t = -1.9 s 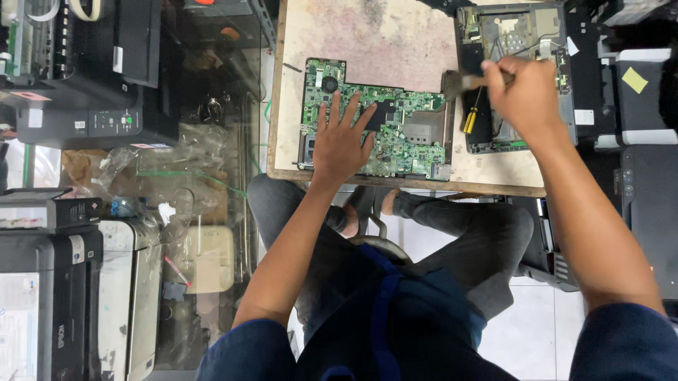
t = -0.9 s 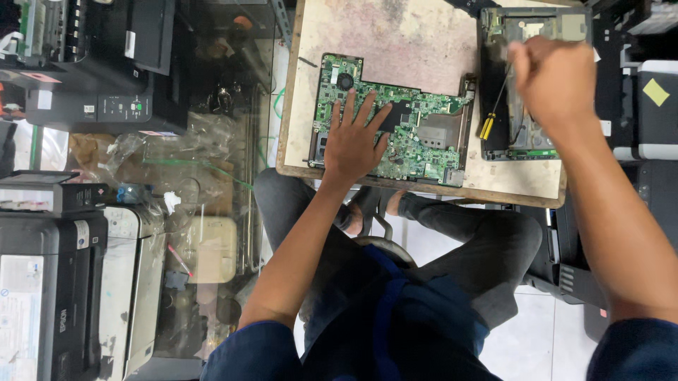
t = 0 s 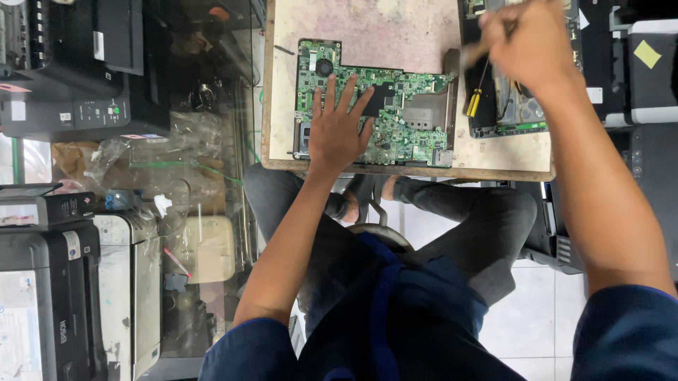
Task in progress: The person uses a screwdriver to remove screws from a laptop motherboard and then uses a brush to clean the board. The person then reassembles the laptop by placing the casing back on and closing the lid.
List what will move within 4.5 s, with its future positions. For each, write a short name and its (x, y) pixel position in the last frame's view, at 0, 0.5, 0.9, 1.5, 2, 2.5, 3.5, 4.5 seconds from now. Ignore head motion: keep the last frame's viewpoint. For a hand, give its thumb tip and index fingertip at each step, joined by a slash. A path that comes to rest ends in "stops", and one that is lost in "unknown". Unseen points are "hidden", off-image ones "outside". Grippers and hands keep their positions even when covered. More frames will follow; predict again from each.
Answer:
wooden-handled brush: (477, 51) (453, 81) (479, 46) hidden hidden hidden hidden hidden
left hand: (373, 118)/(372, 88) (373, 118)/(372, 88) (377, 117)/(370, 89) (422, 117)/(438, 92) (421, 115)/(437, 91) (447, 92)/(437, 78) (443, 90)/(437, 81) (442, 95)/(434, 82)
right hand: (487, 25)/(483, 44) (456, 43)/(463, 67) outside/(515, 28) (465, 98)/(450, 88) (458, 106)/(445, 100) (455, 79)/(451, 78) (453, 81)/(457, 74) (448, 81)/(446, 77)

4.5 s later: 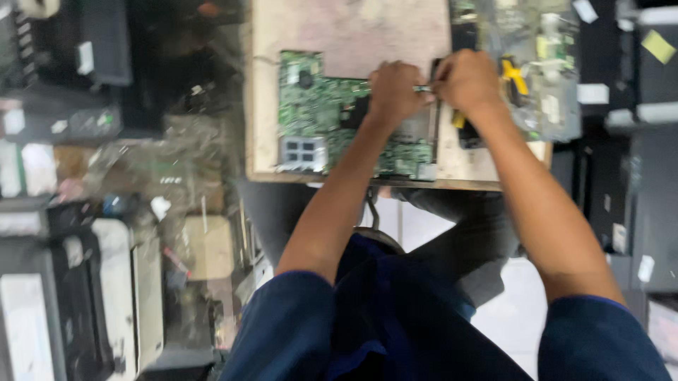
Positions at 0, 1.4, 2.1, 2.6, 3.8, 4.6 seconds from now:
wooden-handled brush: hidden (412, 123) (409, 111) (372, 185) (387, 83) (428, 137)
left hand: (430, 99)/(421, 86) (374, 121)/(370, 85) (371, 118)/(373, 98) (368, 122)/(371, 99) (364, 120)/(367, 98) (364, 120)/(365, 99)
right hand: (435, 87)/(433, 82) (407, 114)/(414, 118) (408, 103)/(408, 122) (371, 172)/(374, 172) (378, 83)/(385, 88) (383, 111)/(387, 120)

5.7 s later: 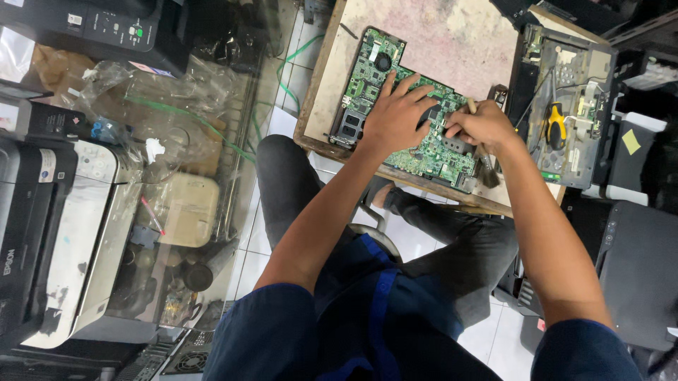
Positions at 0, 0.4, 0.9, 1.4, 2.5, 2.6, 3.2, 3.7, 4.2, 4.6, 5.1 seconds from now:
wooden-handled brush: (482, 151) (483, 152) (483, 152) (484, 154) (483, 155) (483, 154) (483, 154) (483, 156) (482, 155) (483, 155) (500, 142)
left hand: (429, 123)/(435, 102) (429, 122)/(435, 100) (429, 121)/(436, 100) (429, 121)/(435, 100) (429, 120)/(435, 100) (429, 121)/(435, 100) (429, 122)/(434, 100) (428, 122)/(434, 100) (429, 122)/(435, 100) (429, 121)/(434, 100) (431, 128)/(445, 120)
right hand: (449, 118)/(448, 125) (448, 118)/(448, 124) (447, 119)/(449, 125) (445, 117)/(448, 125) (442, 117)/(448, 124) (445, 119)/(448, 124) (445, 120)/(449, 125) (444, 120)/(447, 125) (444, 118)/(446, 125) (442, 116)/(447, 126) (483, 102)/(476, 115)

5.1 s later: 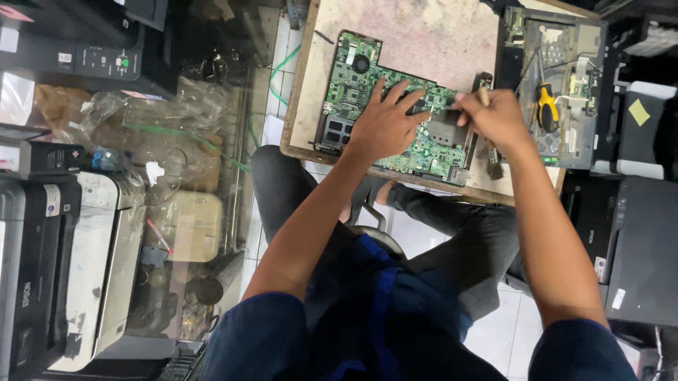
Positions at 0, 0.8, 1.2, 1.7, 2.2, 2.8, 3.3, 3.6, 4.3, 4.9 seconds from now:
wooden-handled brush: (489, 132) (460, 140) (427, 147) (424, 201) (473, 164) (487, 178) stops
left hand: (414, 127)/(429, 116) (399, 104)/(407, 95) (396, 99)/(405, 94) (394, 96)/(402, 91) (397, 103)/(404, 98) (392, 179)/(415, 124) (396, 175)/(414, 133) (404, 176)/(415, 133) (455, 165)/(457, 149) (458, 184)/(464, 149)
right hand: (464, 95)/(459, 109) (479, 106)/(466, 128) (449, 119)/(437, 137) (430, 157)/(424, 175) (465, 144)/(476, 180) (411, 182)/(425, 136) (408, 176)/(423, 139) (415, 176)/(429, 141) (561, 143)/(528, 148) (483, 175)/(478, 177)

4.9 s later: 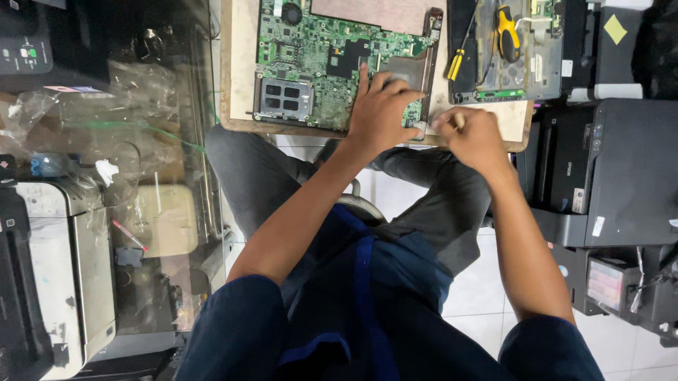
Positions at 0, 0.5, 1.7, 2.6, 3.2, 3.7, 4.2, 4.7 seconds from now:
wooden-handled brush: (453, 123) (446, 121) outside outside outside outside outside outside
pair of yellow-handled screwdrivers: (489, 40) (489, 40) (492, 32) (430, 5) outside outside outside outside
left hand: (420, 136)/(421, 96) (420, 134)/(429, 102) outside outside outside outside outside outside
right hand: (443, 122)/(438, 125) (428, 130)/(426, 125) (468, 52)/(523, 21) (428, 4)/outside (360, 1)/outside outside outside (402, 3)/outside

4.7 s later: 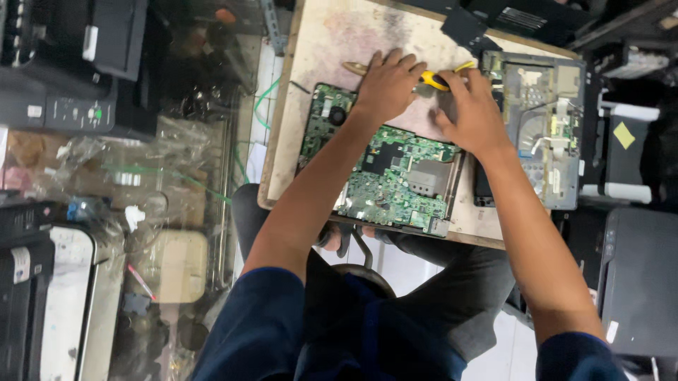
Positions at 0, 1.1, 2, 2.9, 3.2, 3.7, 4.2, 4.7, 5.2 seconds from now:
pair of yellow-handled screwdrivers: (435, 79) (403, 64) (403, 64) (403, 64) hidden hidden hidden hidden hidden
gray laptop casing with screen: (530, 129) (528, 136) (554, 146) (549, 144) (476, 134) (434, 155) (450, 166) (464, 162) (461, 179)
left hand: (415, 94)/(424, 64) (515, 132)/(504, 81) (533, 121)/(496, 88) (434, 170)/(425, 151) (375, 181)/(379, 160) (355, 199)/(359, 177) (361, 181)/(380, 159) (375, 162)/(394, 151) (336, 183)/(341, 154)
right hand: (441, 113)/(442, 75) (546, 172)/(569, 177) (597, 170)/(602, 168) (637, 184)/(644, 166) (553, 187)/(549, 156) (508, 245)/(497, 193) (566, 178)/(561, 126) (511, 165)/(520, 170) (502, 165)/(519, 167)

